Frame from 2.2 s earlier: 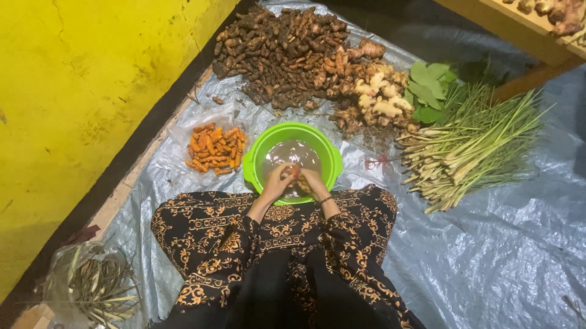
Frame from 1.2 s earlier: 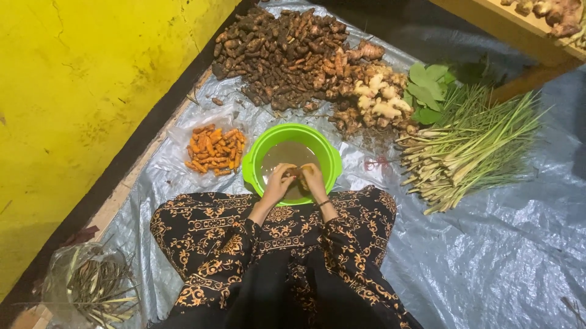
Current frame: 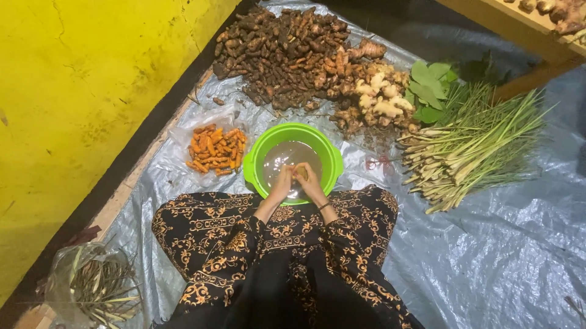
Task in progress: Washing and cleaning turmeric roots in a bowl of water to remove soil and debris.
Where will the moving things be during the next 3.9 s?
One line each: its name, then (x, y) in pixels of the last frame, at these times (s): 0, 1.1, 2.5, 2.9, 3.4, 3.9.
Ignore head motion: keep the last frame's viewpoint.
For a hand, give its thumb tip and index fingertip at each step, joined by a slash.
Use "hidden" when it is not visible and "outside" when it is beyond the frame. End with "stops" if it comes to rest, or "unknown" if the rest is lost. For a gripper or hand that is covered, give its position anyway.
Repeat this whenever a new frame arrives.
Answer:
left hand: (292, 168)/(297, 169) (296, 175)/(299, 177) (293, 170)/(298, 165) (292, 170)/(298, 167) (295, 173)/(299, 178) (293, 172)/(300, 184)
right hand: (293, 176)/(292, 168) (302, 171)/(305, 168) (298, 170)/(308, 165) (294, 172)/(304, 154) (308, 159)/(305, 164) (310, 162)/(306, 166)

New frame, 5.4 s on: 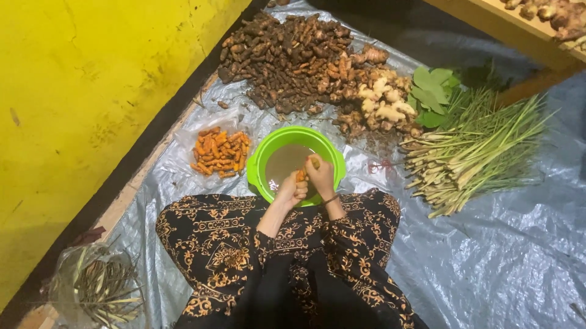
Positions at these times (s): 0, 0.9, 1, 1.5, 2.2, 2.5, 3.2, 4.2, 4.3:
olive-brown scrubbing pad: hidden hidden hidden (315, 183) (309, 171) (309, 166) hidden (309, 176) (309, 176)
left hand: (299, 169)/(304, 178) (303, 167)/(295, 172) (302, 169)/(296, 173) (306, 173)/(297, 172) (292, 163)/(295, 174) (291, 163)/(296, 174) (299, 169)/(299, 176) (296, 163)/(299, 160) (305, 172)/(296, 159)
right hand: (308, 159)/(307, 162) (305, 168)/(306, 169) (304, 168)/(305, 172) (306, 172)/(309, 176) (314, 161)/(303, 162) (302, 163)/(304, 169) (310, 164)/(306, 172) (309, 156)/(304, 166) (311, 155)/(303, 163)

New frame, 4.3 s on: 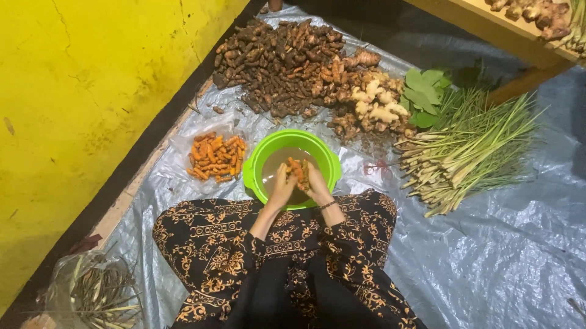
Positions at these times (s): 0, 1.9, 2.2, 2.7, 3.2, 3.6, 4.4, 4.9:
olive-brown scrubbing pad: (304, 177) (303, 161) (301, 161) (297, 161) (301, 158) (303, 158) (298, 164) (302, 159)
left hand: (300, 173)/(291, 161) (293, 172)/(293, 171) (291, 168)/(299, 183) (275, 158)/(295, 165) (289, 165)/(290, 162) (288, 159)/(292, 160) (286, 160)/(294, 156) (284, 165)/(302, 166)
right hand: (306, 156)/(298, 165) (293, 160)/(295, 154) (304, 150)/(302, 160) (299, 151)/(293, 146) (303, 153)/(298, 157) (291, 157)/(292, 152) (308, 149)/(300, 150) (303, 152)/(299, 152)

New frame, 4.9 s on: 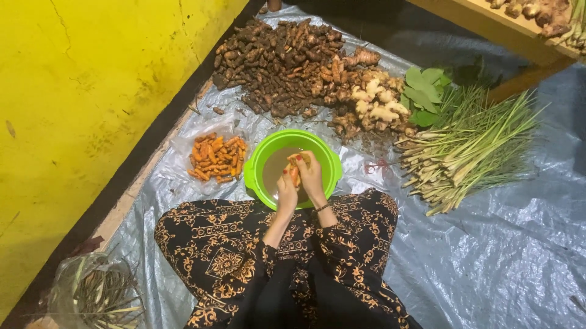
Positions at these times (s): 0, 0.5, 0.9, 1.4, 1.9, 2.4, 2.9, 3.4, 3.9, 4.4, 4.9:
left hand: (282, 166)/(300, 167) (285, 168)/(297, 162) (279, 169)/(294, 160) (279, 169)/(294, 163) (288, 166)/(297, 171) (291, 165)/(297, 179) (294, 171)/(296, 177) (294, 173)/(298, 173) (276, 164)/(288, 161) (279, 164)/(291, 159) (293, 169)/(301, 159)
right hand: (301, 153)/(297, 153) (298, 155)/(296, 155) (300, 154)/(300, 155) (293, 157)/(293, 157) (292, 164)/(294, 161) (291, 168)/(295, 161) (298, 160)/(299, 158) (297, 160)/(300, 160) (291, 165)/(291, 156) (300, 157)/(299, 155) (314, 147)/(309, 158)

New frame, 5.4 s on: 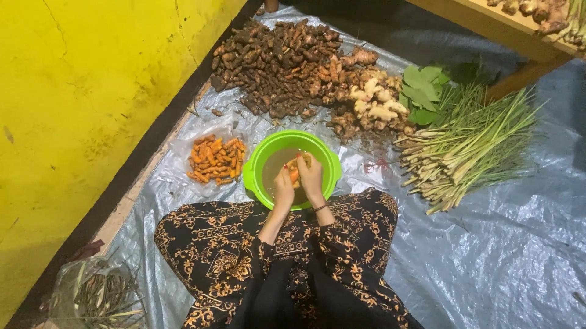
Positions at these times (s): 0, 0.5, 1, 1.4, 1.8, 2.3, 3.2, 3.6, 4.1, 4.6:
orange turmeric root: (294, 174) (292, 171) (290, 172) (280, 168) (278, 168) (280, 172) (280, 169) (279, 168) (289, 177) (284, 174)
olive-brown scrubbing pad: (304, 161) (310, 166) (313, 167) (317, 171) (316, 173) stops
left hand: (286, 166)/(294, 161) (278, 165)/(290, 157) (285, 170)/(290, 159) (271, 160)/(285, 158) (267, 161)/(280, 153) (275, 167)/(279, 158) (308, 196)/(311, 191) (284, 165)/(282, 164) (300, 176)/(297, 178) (283, 166)/(284, 172)
right hand: (298, 156)/(296, 161) (317, 149)/(300, 150) (324, 150)/(303, 148) (330, 155)/(312, 152) (329, 160)/(313, 157) (327, 165)/(311, 161) (328, 167)/(316, 160) stops

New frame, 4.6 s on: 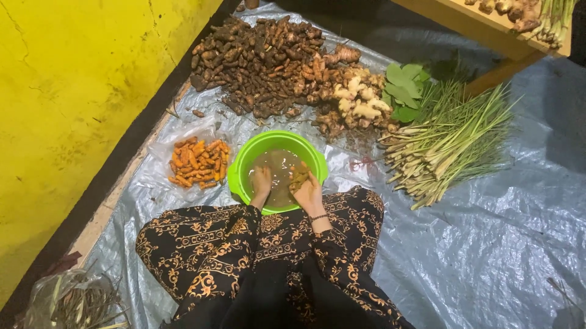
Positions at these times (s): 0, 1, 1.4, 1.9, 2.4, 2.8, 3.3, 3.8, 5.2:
orange turmeric root: (270, 177) (260, 171) (263, 173) (267, 152) (271, 157) (271, 157) (262, 163) (272, 161) (272, 164)
olive-brown scrubbing pad: (299, 177) (293, 168) (276, 177) hidden hidden hidden hidden hidden hidden
left hand: (269, 168)/(270, 174) (263, 166)/(265, 174) (262, 170)/(268, 172) (270, 154)/(263, 148) (274, 159)/(274, 153) (269, 153)/(272, 147) (254, 153)/(261, 150) (269, 154)/(275, 153) (278, 160)/(285, 157)
right hand: (310, 169)/(303, 161) (291, 168)/(296, 163) (270, 183)/(271, 179) (268, 174)/(269, 172) (272, 166)/(272, 168) (274, 160)/(274, 164) (274, 176)/(276, 180) (284, 150)/(278, 154) (285, 147)/(286, 154)

